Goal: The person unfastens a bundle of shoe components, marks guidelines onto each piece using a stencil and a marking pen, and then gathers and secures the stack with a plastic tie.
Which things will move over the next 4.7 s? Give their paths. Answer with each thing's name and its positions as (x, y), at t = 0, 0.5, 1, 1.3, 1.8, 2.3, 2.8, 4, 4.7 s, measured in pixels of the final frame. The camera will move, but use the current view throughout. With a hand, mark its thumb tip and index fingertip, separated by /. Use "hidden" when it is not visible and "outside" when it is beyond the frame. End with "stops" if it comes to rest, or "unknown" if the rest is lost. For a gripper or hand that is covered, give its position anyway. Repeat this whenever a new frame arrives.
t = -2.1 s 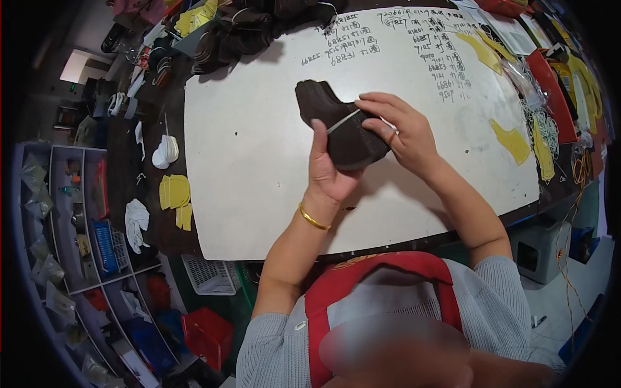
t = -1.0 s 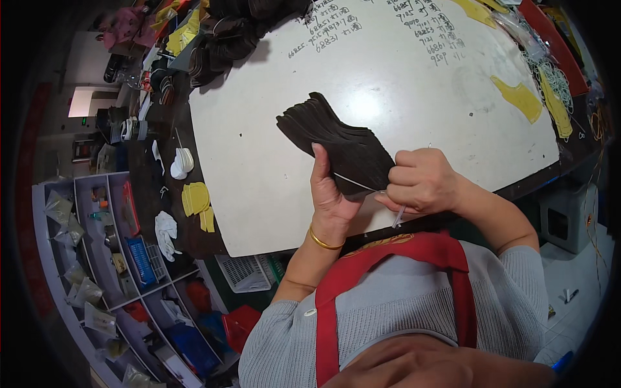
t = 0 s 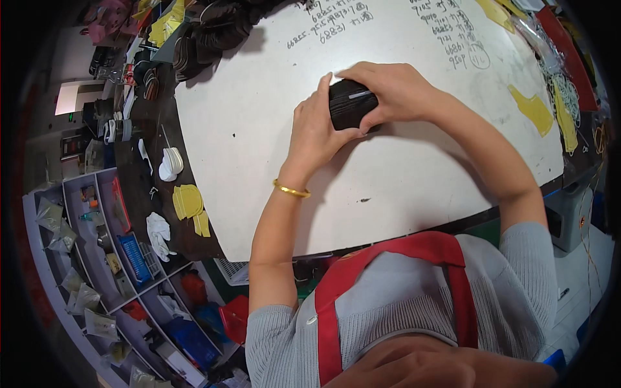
stack of dark brown leather shoe pieces: (351, 105) (352, 99) (352, 98) (350, 97) (350, 111) (347, 101) (352, 92) (346, 100) (346, 100)
thin white marking pen: (359, 94) (393, 73) (387, 65) (381, 101) (366, 201) (521, 155) (581, 131) hidden hidden
yellow pattern card: (495, 13) (495, 13) (495, 13) (495, 13) (495, 13) (495, 13) (495, 13) (495, 13) (498, 50)
left hand: (364, 140)/(320, 78) (365, 142)/(312, 74) (369, 141)/(315, 74) (366, 133)/(320, 85) (317, 194)/(327, 178) (342, 154)/(356, 126) (353, 132)/(345, 87) (331, 140)/(344, 120) (383, 198)/(389, 188)
right hand: (369, 123)/(347, 79) (384, 85)/(373, 70) (372, 79)/(371, 82) (372, 125)/(376, 101) (369, 198)/(357, 180) (370, 99)/(374, 65) (570, 128)/(570, 126) (544, 81)/(543, 75) (504, 58)/(501, 45)

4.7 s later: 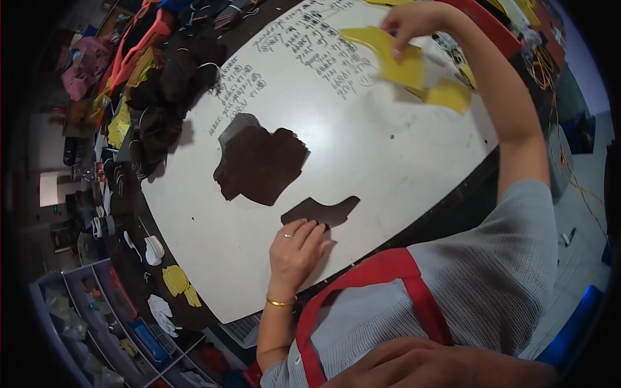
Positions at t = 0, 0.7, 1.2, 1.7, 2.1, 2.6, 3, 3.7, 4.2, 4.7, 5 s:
thin white marking pen: hidden hidden hidden (378, 184) (366, 204) (333, 198) (337, 202) (343, 184) (357, 180) (299, 236) (282, 233)
yellow slotted stencil: (444, 94) (398, 36) (331, 153) (345, 212) (349, 225) (321, 231) (317, 228) stops
dark brown leather shoe piece: (320, 211) (309, 215) (309, 215) (305, 211) (321, 203) (298, 236) hidden hidden hidden hidden hidden
left hand: (323, 238)/(322, 229) (427, 179)/(436, 160) (344, 181)/(338, 154) (316, 238)/(304, 224) (320, 247)/(318, 240) (324, 258)/(316, 257) (320, 259)/(315, 251) (316, 253)/(316, 244) (327, 254)/(330, 232) (351, 252)/(341, 231) (349, 249)/(339, 230)
right hand: (397, 62)/(395, 49) (413, 41)/(416, 27) (348, 146)/(342, 147) (368, 207)/(365, 201) (371, 220)/(366, 201) (327, 219)/(333, 208) (329, 216)/(334, 209) (343, 207)/(347, 199) (352, 193)/(360, 181) (294, 260)/(304, 245) (284, 242)/(280, 235)

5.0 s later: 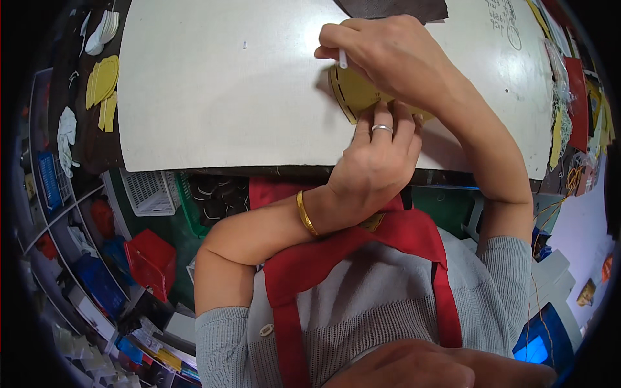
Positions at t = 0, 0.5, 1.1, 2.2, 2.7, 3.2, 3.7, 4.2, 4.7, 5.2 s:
thin white marking pen: (343, 58) (438, 58) (480, 89) hidden hidden (521, 84) (411, 71) (449, 79) (447, 94) (379, 75)
yellow slotted stencil: (364, 95) (364, 95) (364, 95) (359, 87) (460, 71) (469, 62) (373, 95) (366, 93) (358, 92) (354, 90)
dark brown leather shoe piece: hidden hidden hidden hidden (462, 94) (472, 85) (485, 75) stops
left hand: (398, 147)/(410, 115) (397, 136)/(410, 113) (393, 132)/(414, 110) (382, 124)/(396, 109) (383, 20)/(400, 6) (368, 101)/(374, 96) (350, 131)/(361, 121) (358, 128)/(371, 115) (369, 136)/(399, 113) (390, 146)/(401, 121)
right hand: (336, 72)/(335, 59) (408, 52)/(406, 55) (457, 83)/(451, 82) (422, 59)/(414, 62) (482, 76)/(482, 80) (501, 71)/(491, 70) (394, 84)/(396, 82) (428, 102)/(433, 95) (440, 107)/(441, 103) (356, 95)/(360, 93)

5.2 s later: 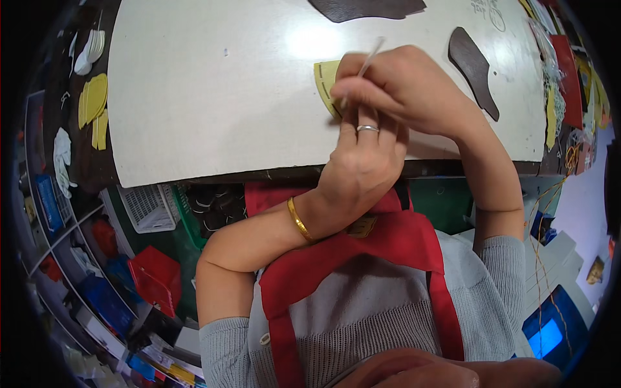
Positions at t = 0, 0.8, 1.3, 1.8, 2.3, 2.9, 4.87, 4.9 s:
thin white marking pen: (364, 68) (421, 59) (485, 73) (475, 62) (466, 52) (385, 76) (424, 75) (424, 77)
yellow slotted stencil: (330, 83) (330, 83) (330, 83) (430, 63) (421, 56) (357, 92) stops
dark brown leather shoe piece: hidden hidden hidden (432, 91) (473, 68) stops
left hand: (383, 140)/(391, 113) (387, 135)/(400, 112) (375, 122)/(399, 101) (370, 55)/(388, 39) (341, 112)/(356, 100) (339, 133)/(352, 116) (381, 139)/(398, 120) (380, 139)/(399, 119)
right hand: (341, 90)/(347, 88) (390, 62)/(395, 61) (447, 77)/(447, 79) (456, 72)/(455, 71) (455, 54)/(448, 48) (380, 87)/(385, 75) (397, 72)/(396, 74) (397, 74)/(398, 74)

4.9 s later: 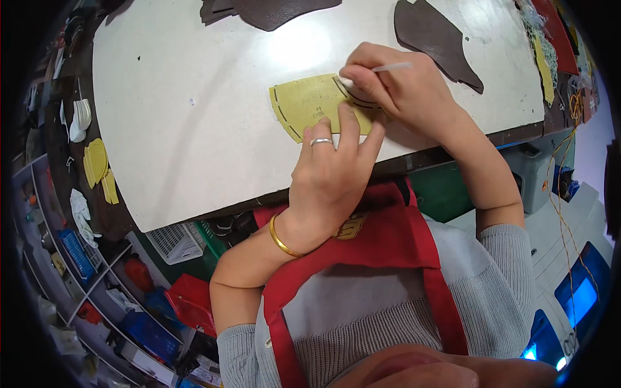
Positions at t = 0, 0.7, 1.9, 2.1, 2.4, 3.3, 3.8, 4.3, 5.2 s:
thin white marking pen: (380, 69) hidden (364, 90) (378, 73) (400, 94) (293, 61) (378, 66) (439, 85) (398, 89)
yellow slotted stencil: (316, 104) (316, 104) (317, 104) (317, 103) (316, 104) (316, 105) (316, 105) (316, 105) (459, 24)
left hand: (355, 143)/(369, 118) (345, 131)/(358, 112) (312, 148)/(318, 131) (315, 145)/(323, 126) (322, 142)/(338, 117) (370, 151)/(368, 127) (363, 141)/(361, 122) (359, 138)/(368, 118) (303, 97)/(304, 76)
right hand: (349, 76)/(354, 73) (370, 72)/(374, 70) (350, 96)/(357, 86) (369, 88)/(376, 78) (389, 99)/(398, 83) (272, 76)/(287, 70) (341, 72)/(352, 68) (403, 85)/(411, 80) (479, 50)/(475, 43)

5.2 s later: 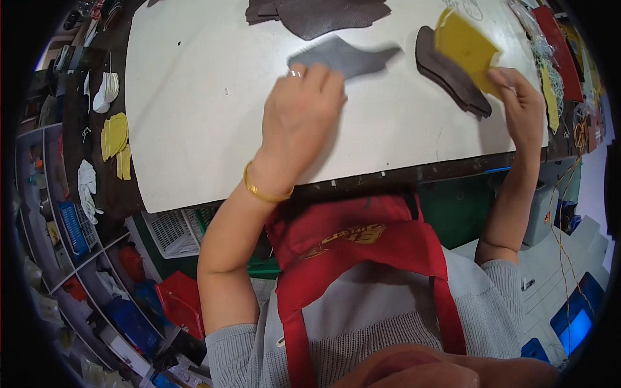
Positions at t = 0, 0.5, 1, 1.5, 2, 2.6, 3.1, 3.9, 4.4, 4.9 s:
thin white marking pen: (411, 106) (393, 108) (413, 85) (453, 73) (302, 97) (396, 100) (407, 95) (423, 87) (395, 98) (423, 121)
yellow slotted stencil: (468, 50) (344, 120) (340, 121) (338, 123) (338, 123) (338, 123) (338, 123) (365, 106) (344, 120) (341, 121)
dark brown leather shoe piece: (342, 59) (298, 126) hidden hidden hidden hidden hidden (440, 65) stops
left hand: (326, 107)/(329, 88) (329, 161)/(337, 146) (333, 159)/(346, 132) (361, 159)/(370, 129) (376, 166)/(375, 138) (377, 155)/(380, 135) (369, 146)/(378, 133) (333, 157)/(340, 143) (334, 159)/(344, 138) (336, 159)/(371, 134)
right hand: (484, 75)/(481, 68) (375, 118)/(378, 110) (402, 114)/(403, 100) (417, 74)/(413, 71) (293, 110)/(303, 101) (369, 105)/(378, 100) (394, 85)/(395, 85) (407, 101)/(406, 96) (381, 115)/(385, 104) (408, 127)/(418, 114)

